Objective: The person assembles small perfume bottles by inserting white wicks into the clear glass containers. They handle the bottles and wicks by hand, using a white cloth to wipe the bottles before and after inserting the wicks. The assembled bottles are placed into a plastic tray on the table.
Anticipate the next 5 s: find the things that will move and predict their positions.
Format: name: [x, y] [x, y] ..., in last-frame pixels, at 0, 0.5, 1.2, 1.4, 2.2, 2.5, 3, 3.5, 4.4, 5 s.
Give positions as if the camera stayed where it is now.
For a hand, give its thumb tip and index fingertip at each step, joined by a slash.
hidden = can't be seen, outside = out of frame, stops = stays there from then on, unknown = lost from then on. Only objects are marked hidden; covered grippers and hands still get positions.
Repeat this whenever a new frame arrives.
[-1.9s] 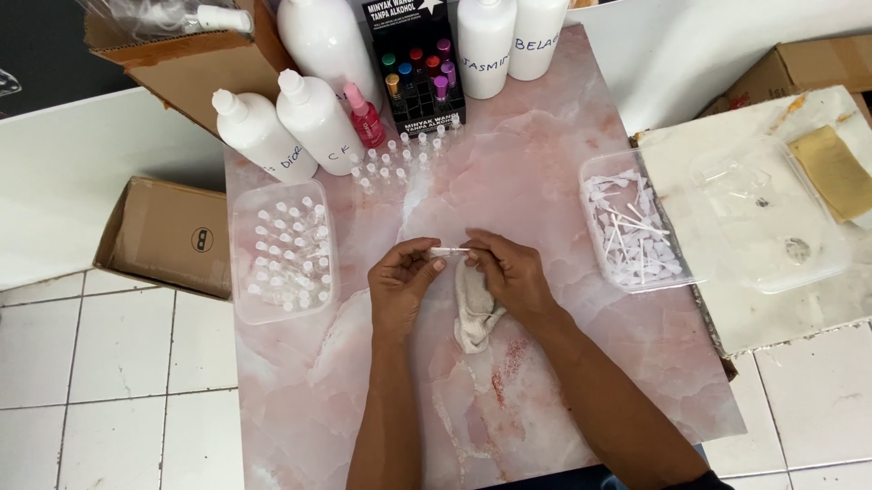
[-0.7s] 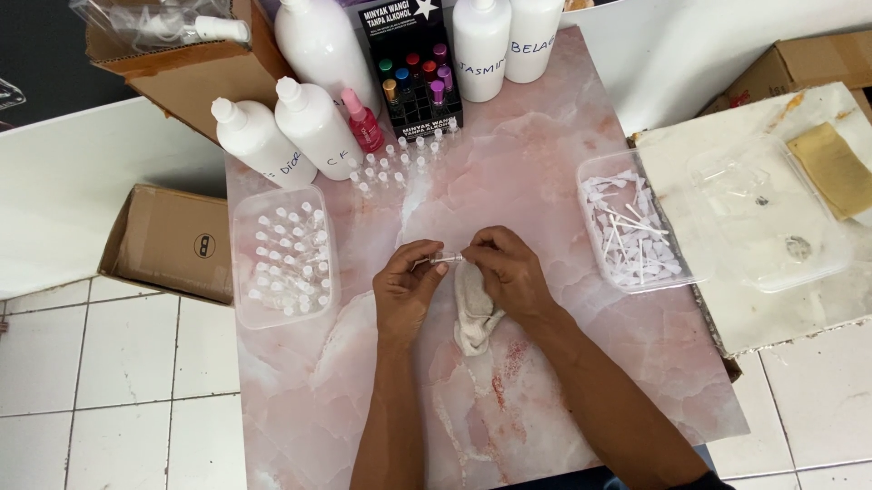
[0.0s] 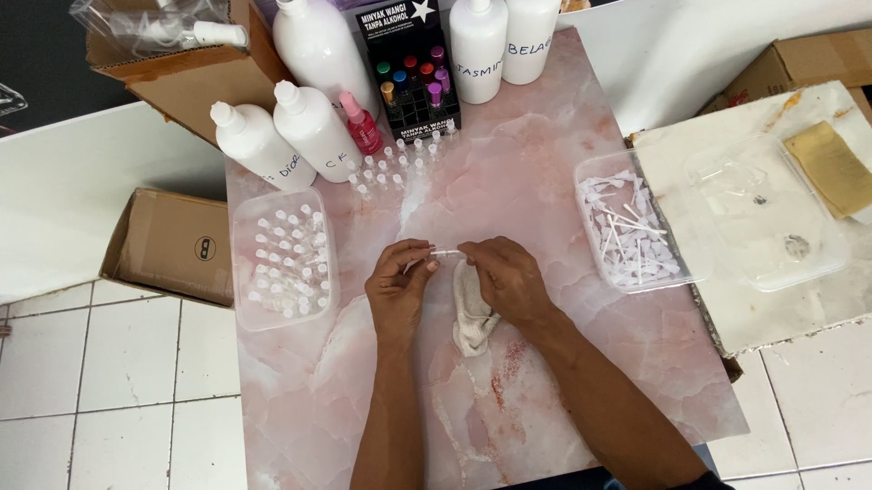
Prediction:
left hand: [437, 261]/[427, 250] [444, 267]/[435, 247] [438, 263]/[430, 244] [435, 260]/[425, 242] [409, 258]/[416, 232] [432, 261]/[437, 249] [428, 253]/[439, 274] [431, 265]/[434, 250] [429, 262]/[434, 251] [452, 270]/[446, 256]
right hand: [474, 254]/[460, 249] [476, 256]/[463, 258] [469, 261]/[456, 264] [469, 259]/[457, 263] [468, 261]/[453, 263] [468, 259]/[455, 262] [466, 266]/[453, 270] [470, 261]/[457, 264] [468, 262]/[456, 264] [471, 254]/[461, 252]

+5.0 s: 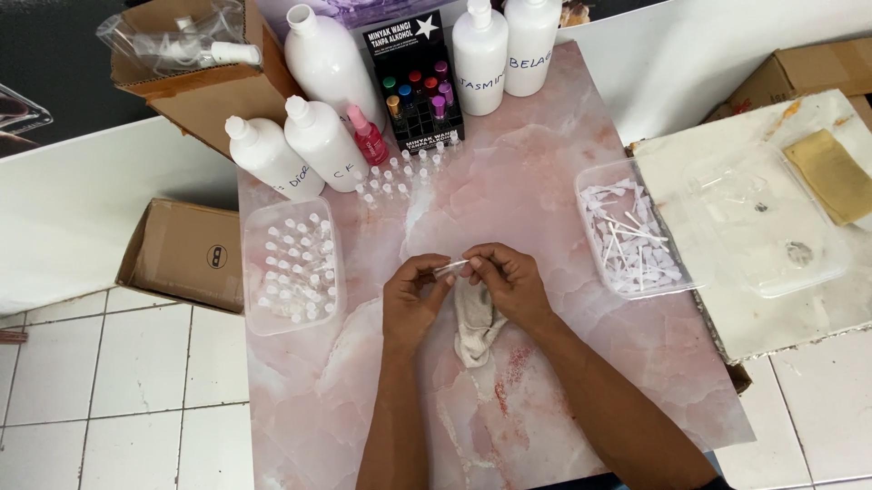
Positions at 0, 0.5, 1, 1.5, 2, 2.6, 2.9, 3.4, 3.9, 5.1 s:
left hand: [454, 275]/[448, 261] [448, 278]/[448, 260] [442, 276]/[446, 263] [446, 272]/[441, 259] [446, 269]/[443, 255] [421, 253]/[448, 265] [419, 250]/[446, 265] [421, 250]/[446, 264] [428, 259]/[430, 255] [450, 272]/[442, 258]
right hand: [473, 259]/[463, 258] [465, 277]/[449, 264] [464, 264]/[462, 271] [478, 254]/[471, 267] [473, 253]/[466, 261] [464, 265]/[459, 260] [466, 262]/[456, 257] [468, 261]/[460, 261] [473, 260]/[465, 253] [479, 249]/[468, 273]

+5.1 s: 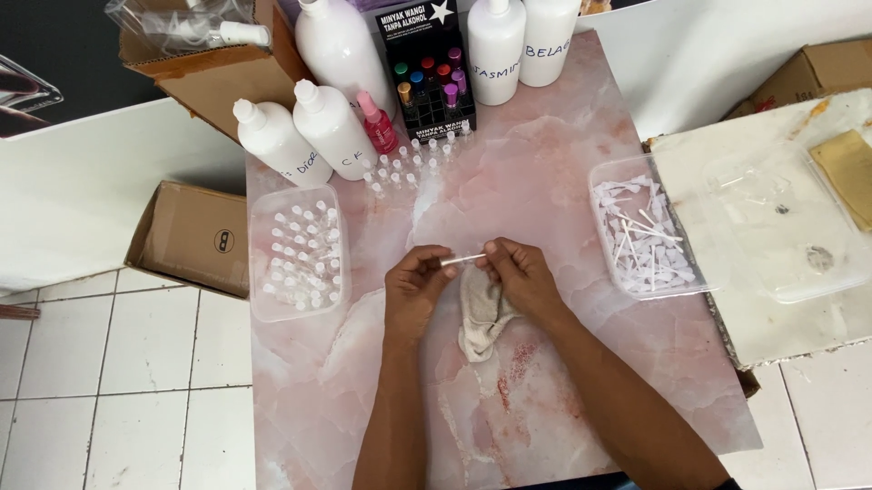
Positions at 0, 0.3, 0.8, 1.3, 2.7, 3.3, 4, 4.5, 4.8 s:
small clear glass vial: [447, 261] [449, 260] [452, 258] [446, 258] [449, 260] [469, 265] [419, 245] [434, 250] [452, 270]
thin white wick stick: [467, 257] [469, 254] [472, 256] [466, 254] [472, 254] stops
white wiping cloth: [484, 314] [484, 314] [484, 314] [484, 314] [484, 314] [484, 314] [478, 313] [471, 293] [462, 279]
left hand: [458, 267]/[451, 252] [461, 267]/[449, 252] [443, 256]/[451, 249] [434, 251]/[445, 250] [447, 262]/[444, 253] [480, 276]/[474, 256] [434, 253]/[417, 241] [446, 258]/[434, 238] [463, 271]/[460, 260]
right hand: [488, 244]/[477, 268] [493, 239]/[481, 264] [482, 249]/[473, 266] [482, 253]/[475, 250] [489, 247]/[482, 254] [483, 252]/[474, 248] [460, 309]/[471, 284] [482, 272]/[477, 268] [469, 283]/[462, 252]

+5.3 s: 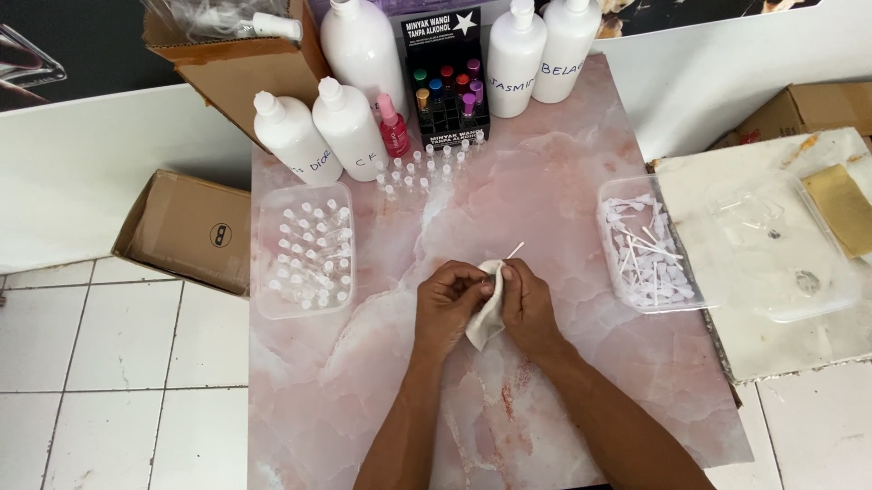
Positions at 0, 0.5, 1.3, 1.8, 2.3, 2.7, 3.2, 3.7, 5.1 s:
small clear glass vial: [486, 282] [465, 273] [478, 272] [478, 265] [502, 203] [486, 189] [478, 177] [473, 196] hidden
white wiping cloth: [486, 308] [481, 307] [491, 332] stops
left hand: [492, 284]/[482, 278] [472, 270]/[467, 264] [485, 276]/[482, 266] [482, 274]/[475, 253] [488, 282]/[469, 247] [489, 247]/[477, 216] [493, 229]/[481, 192] [470, 216]/[459, 195] [470, 260]/[460, 248]
right hand: [508, 268]/[489, 273] [477, 283]/[474, 264] [478, 278]/[479, 263] [475, 270]/[473, 256] [494, 217]/[500, 197] [483, 195]/[489, 178] [479, 179]/[484, 165] [474, 202]/[475, 186] [607, 265]/[601, 254]

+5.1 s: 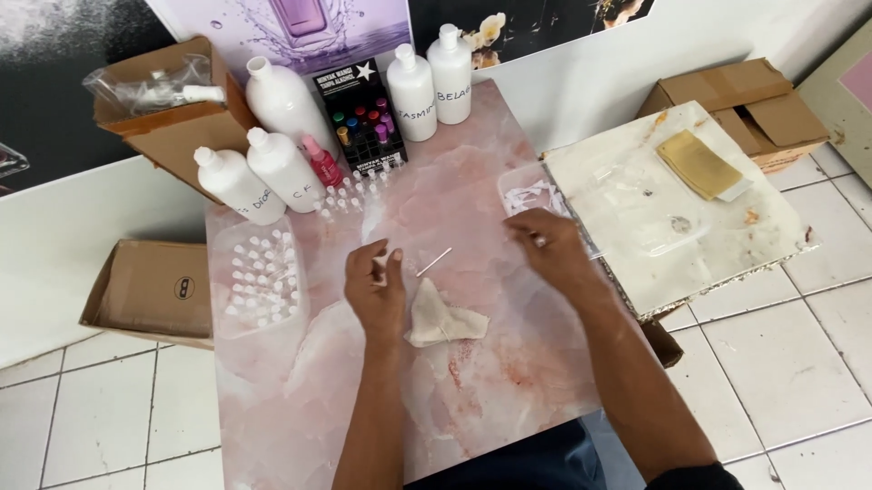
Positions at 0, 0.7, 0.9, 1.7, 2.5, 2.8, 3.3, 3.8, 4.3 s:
tiny white plastic cap: hidden hidden hidden hidden [548, 213] [528, 220] [418, 239] [411, 233] [404, 248]
left hand: [397, 250]/[388, 243] [544, 249]/[545, 235] [544, 249]/[544, 234] [528, 245]/[538, 215] [546, 231]/[547, 211] [532, 226]/[535, 211] [428, 240]/[412, 232] [378, 248]/[382, 238] [418, 265]/[406, 250]
right hand: [511, 235]/[503, 226] [556, 234]/[544, 232] [552, 233]/[540, 233] [549, 257]/[545, 252] [556, 213]/[548, 210] [528, 213]/[528, 209] [418, 246]/[417, 241] [409, 237]/[402, 222] [405, 250]/[399, 242]

